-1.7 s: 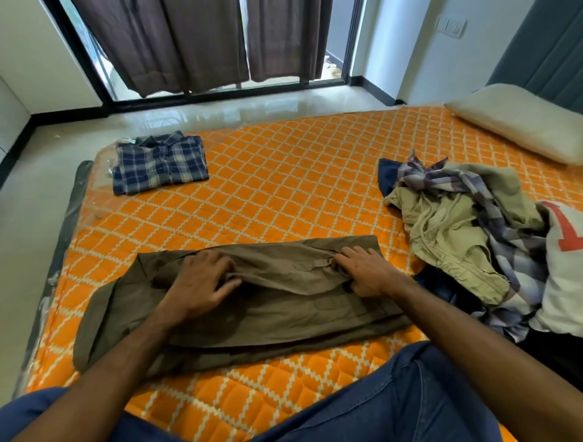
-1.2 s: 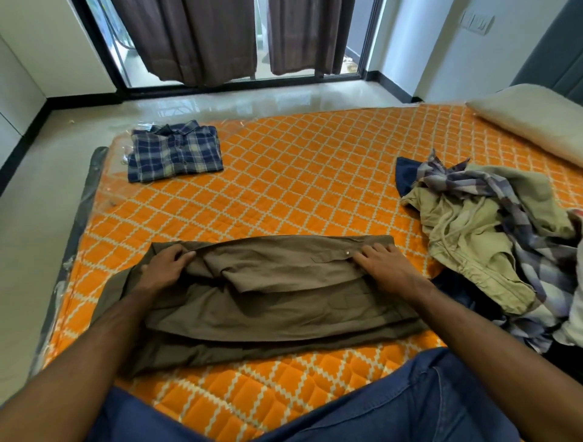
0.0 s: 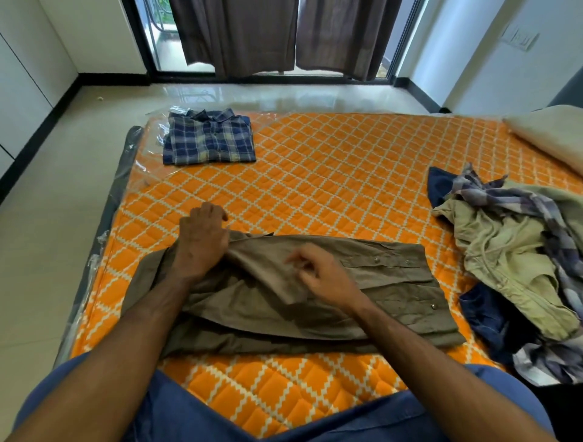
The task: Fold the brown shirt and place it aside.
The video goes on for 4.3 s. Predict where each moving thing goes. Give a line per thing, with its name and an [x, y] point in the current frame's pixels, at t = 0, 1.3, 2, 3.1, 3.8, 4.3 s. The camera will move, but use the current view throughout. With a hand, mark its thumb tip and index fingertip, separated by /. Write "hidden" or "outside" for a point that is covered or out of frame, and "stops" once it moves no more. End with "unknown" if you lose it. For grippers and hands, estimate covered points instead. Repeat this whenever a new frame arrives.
brown button-up shirt: [282, 296] [278, 293] [295, 292] [242, 292] [244, 291] [254, 293]
left hand: [228, 229]/[222, 221] [333, 283]/[329, 262] [380, 306]/[387, 277] [285, 256]/[300, 267] [302, 310]/[299, 267] [304, 290]/[287, 289]
right hand: [301, 271]/[288, 262] [413, 257]/[430, 254] [419, 268]/[418, 268] [281, 265]/[288, 260] [331, 277]/[337, 281] [332, 276]/[336, 280]

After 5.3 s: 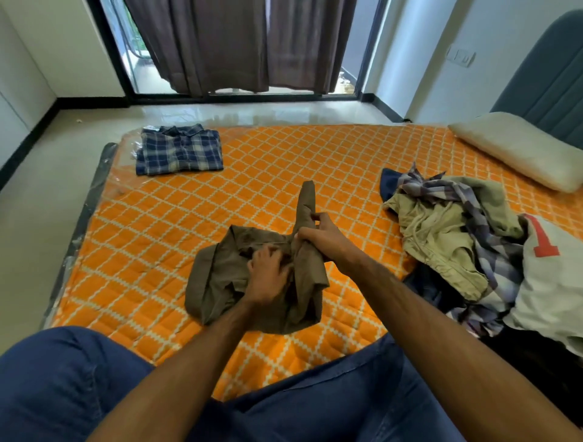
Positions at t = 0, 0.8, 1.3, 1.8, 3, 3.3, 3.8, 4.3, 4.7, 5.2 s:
brown button-up shirt: [260, 278] [244, 278] [241, 282] [235, 293] [276, 256] [277, 258] [281, 261] [275, 266] [278, 265] [266, 235]
left hand: [288, 263]/[284, 257] [238, 252]/[236, 229] [259, 260]/[263, 242] [275, 247]/[286, 254] [249, 313]/[251, 284] [241, 300]/[254, 278] [273, 250]/[273, 244] [273, 266]/[270, 241] [230, 258]/[210, 248] [236, 223]/[233, 221]
right hand: [294, 233]/[306, 214] [277, 258]/[292, 258] [267, 280]/[267, 289] [266, 295]/[268, 302] [311, 299]/[302, 277] [314, 290]/[305, 273] [322, 248]/[319, 238] [282, 263]/[299, 238] [316, 249]/[326, 259] [292, 227]/[294, 225]

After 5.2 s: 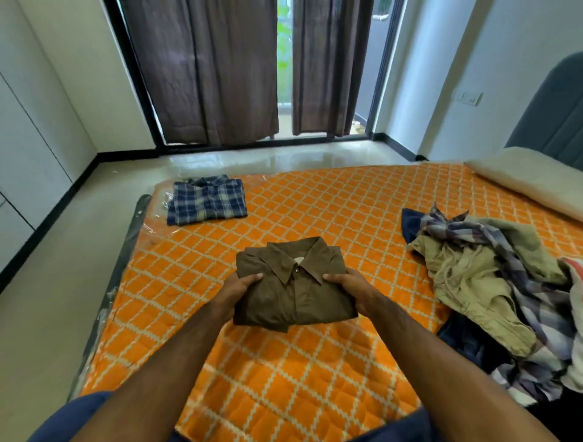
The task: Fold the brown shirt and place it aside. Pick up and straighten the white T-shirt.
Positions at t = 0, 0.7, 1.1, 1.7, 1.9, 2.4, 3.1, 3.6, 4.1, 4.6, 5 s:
brown button-up shirt: [293, 284] [205, 187] [205, 200] stops
white T-shirt with red print: [575, 324] [575, 324] [575, 324] [575, 324] [575, 324] [575, 324] outside outside [461, 190] [266, 171] [252, 272]
left hand: [266, 275]/[262, 272] [178, 179]/[164, 175] [202, 207]/[198, 195] [235, 257]/[225, 247] [269, 273]/[260, 259] [428, 286]/[422, 270] [516, 295]/[539, 266] outside [512, 14]/[522, 10] [230, 103]/[223, 89] [218, 271]/[213, 254]
right hand: [321, 278]/[323, 275] [233, 175]/[243, 177] [206, 202]/[212, 187] [248, 269]/[252, 250] [284, 279]/[290, 257] [513, 297]/[527, 273] outside outside [542, 130]/[519, 125] [436, 89]/[424, 80] [395, 278]/[373, 251]

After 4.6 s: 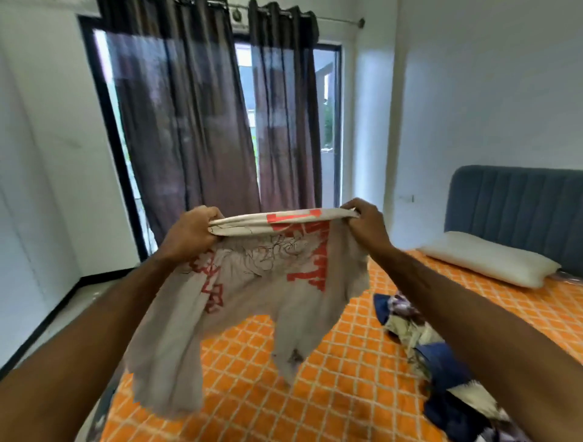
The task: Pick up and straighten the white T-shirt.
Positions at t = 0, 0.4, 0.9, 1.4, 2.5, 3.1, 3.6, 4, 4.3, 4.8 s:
white T-shirt with red print: [251, 278] [242, 368] [276, 438] [278, 439] [310, 361] [292, 389] [277, 408] [284, 414] [287, 421] [269, 384]
left hand: [225, 238]/[221, 231] [217, 367]/[212, 352] outside/[247, 412] [271, 428]/[264, 409] [292, 387]/[289, 366] [234, 436]/[230, 426] outside [240, 441]/outside outside [187, 326]/[184, 338]
right hand: [349, 218]/[341, 214] [360, 350]/[341, 331] [320, 425]/[319, 404] [304, 400]/[303, 404] [325, 284]/[313, 273] [348, 345]/[336, 331] [337, 417]/[312, 393] outside outside [360, 386]/[357, 384]

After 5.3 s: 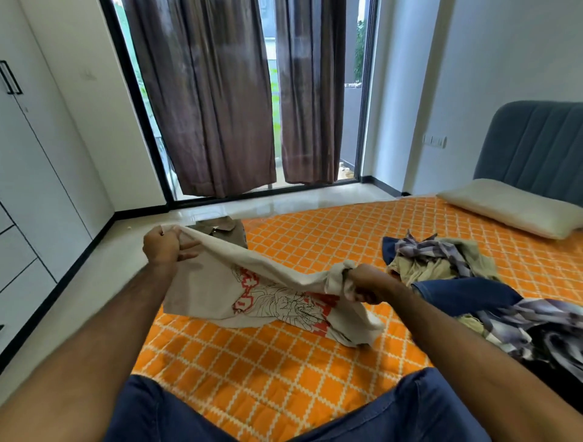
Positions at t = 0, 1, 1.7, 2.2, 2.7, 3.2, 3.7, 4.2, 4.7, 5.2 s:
white T-shirt with red print: [269, 293] [272, 304] [272, 306] [272, 295] [257, 267] [268, 269] [288, 277] [279, 165] [278, 268] [276, 314]
left hand: [175, 229]/[165, 229] [186, 294]/[189, 298] [199, 297]/[204, 303] [180, 278]/[184, 283] [157, 207]/[159, 220] [163, 203]/[142, 204] [171, 246]/[168, 249] [185, 125]/[191, 119] [180, 291]/[189, 291] [155, 376]/[160, 367]
right hand: [352, 283]/[353, 294] [323, 298]/[317, 292] [318, 295]/[317, 295] [325, 257]/[323, 258] [306, 229]/[307, 228] [333, 251]/[345, 253] [338, 266]/[342, 264] [358, 116]/[352, 114] [352, 293]/[337, 282] [351, 360]/[328, 352]

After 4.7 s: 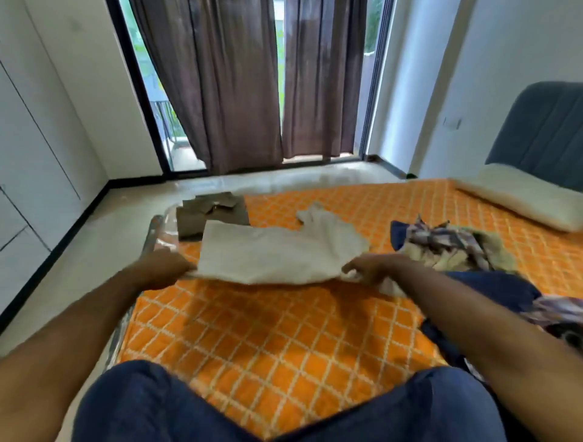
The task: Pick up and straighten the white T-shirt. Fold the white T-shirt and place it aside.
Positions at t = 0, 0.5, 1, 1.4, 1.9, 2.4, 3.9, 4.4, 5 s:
white T-shirt with red print: [287, 252] [282, 300] [287, 298] [280, 298] [283, 299] [288, 298] [288, 305] [289, 277] [283, 278]
left hand: [182, 273]/[191, 274] [156, 360]/[160, 350] [277, 370]/[278, 350] [349, 372]/[342, 344] [349, 336]/[345, 335] [343, 348]/[347, 337] [192, 358]/[181, 362] [180, 290]/[173, 297] [298, 320]/[299, 302]
right hand: [365, 282]/[348, 269] [359, 350]/[335, 340] [384, 372]/[359, 364] [358, 347]/[342, 337] [380, 365]/[374, 351] [410, 333]/[406, 331] [370, 344]/[375, 348] [354, 245]/[358, 253] [370, 306]/[381, 299]

